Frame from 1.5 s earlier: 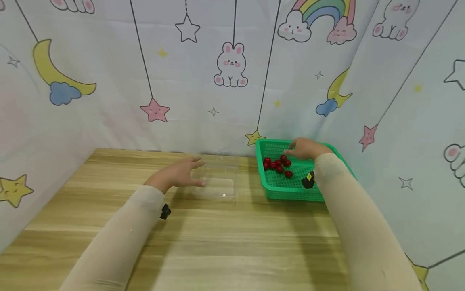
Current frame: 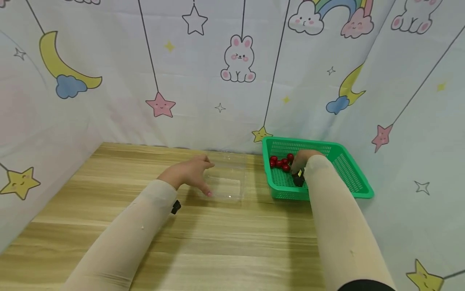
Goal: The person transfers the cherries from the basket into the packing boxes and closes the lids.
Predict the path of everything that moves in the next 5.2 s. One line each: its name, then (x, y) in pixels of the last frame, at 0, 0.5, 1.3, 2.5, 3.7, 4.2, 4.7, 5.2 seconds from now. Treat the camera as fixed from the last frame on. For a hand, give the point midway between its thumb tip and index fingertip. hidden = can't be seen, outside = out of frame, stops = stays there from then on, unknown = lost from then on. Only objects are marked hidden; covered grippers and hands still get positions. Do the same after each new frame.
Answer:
red cherry: hidden (298, 166) (289, 150) (217, 180) (211, 185) stops
right hand: (287, 170) (291, 166) (281, 150) (215, 181) (240, 159) (273, 147) (279, 152) (278, 158)

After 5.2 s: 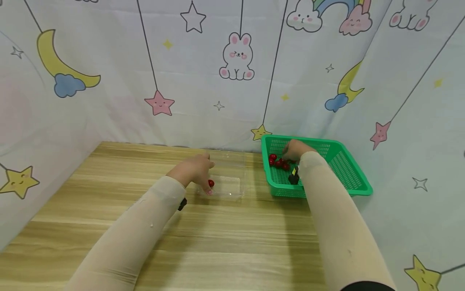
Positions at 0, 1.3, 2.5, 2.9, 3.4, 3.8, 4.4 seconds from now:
red cherry: hidden (281, 146) (232, 168) (224, 180) (216, 186) stops
right hand: (277, 156) (273, 147) (226, 169) (220, 180) (213, 184) (214, 181) (244, 151)

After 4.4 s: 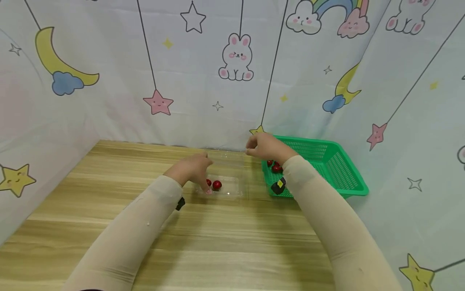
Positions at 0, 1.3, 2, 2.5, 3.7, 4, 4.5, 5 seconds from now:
red cherry: (292, 161) (292, 161) (290, 157) (288, 154) (227, 172) (221, 184) (217, 188) (220, 188)
right hand: (242, 151) (280, 157) (282, 163) (278, 154) (224, 173) (219, 184) (214, 188) (229, 168)

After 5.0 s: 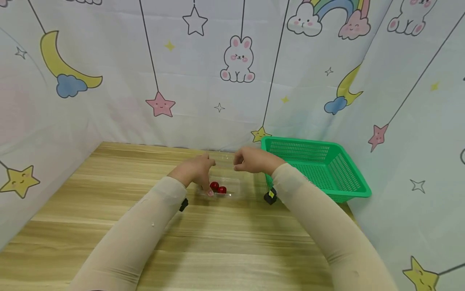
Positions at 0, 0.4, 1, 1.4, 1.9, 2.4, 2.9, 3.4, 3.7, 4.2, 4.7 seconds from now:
red cherry: (286, 171) (286, 171) (286, 171) (286, 171) (286, 172) (288, 164) (283, 152) (256, 160) (237, 172) (222, 186) (223, 188)
right hand: (230, 169) (255, 153) (277, 159) (280, 166) (279, 170) (281, 163) (280, 151) (254, 160) (232, 173) (218, 186) (214, 187)

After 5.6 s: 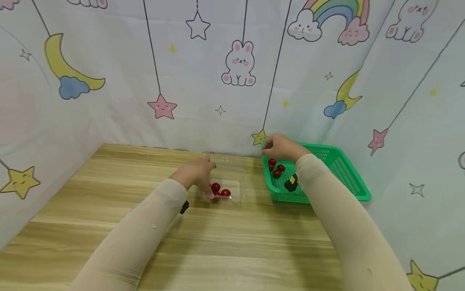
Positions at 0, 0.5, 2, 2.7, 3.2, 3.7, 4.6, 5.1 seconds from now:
red cherry: (280, 168) (280, 168) (281, 163) (257, 155) (226, 176) (216, 181) (211, 178) (211, 178)
right hand: (257, 153) (271, 158) (273, 163) (250, 156) (222, 177) (215, 182) (222, 170) (259, 149)

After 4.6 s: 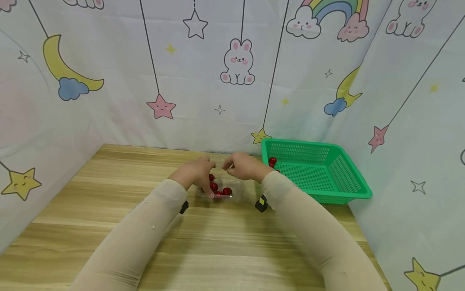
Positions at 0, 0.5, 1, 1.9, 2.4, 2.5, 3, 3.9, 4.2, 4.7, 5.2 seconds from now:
red cherry: (276, 173) (276, 173) (276, 173) (278, 174) (280, 174) (281, 171) (273, 155) (225, 174) (221, 180) stops
right hand: (222, 169) (259, 148) (271, 158) (269, 172) (274, 173) (273, 171) (265, 154) (222, 175) (218, 179) (218, 178) (240, 157)

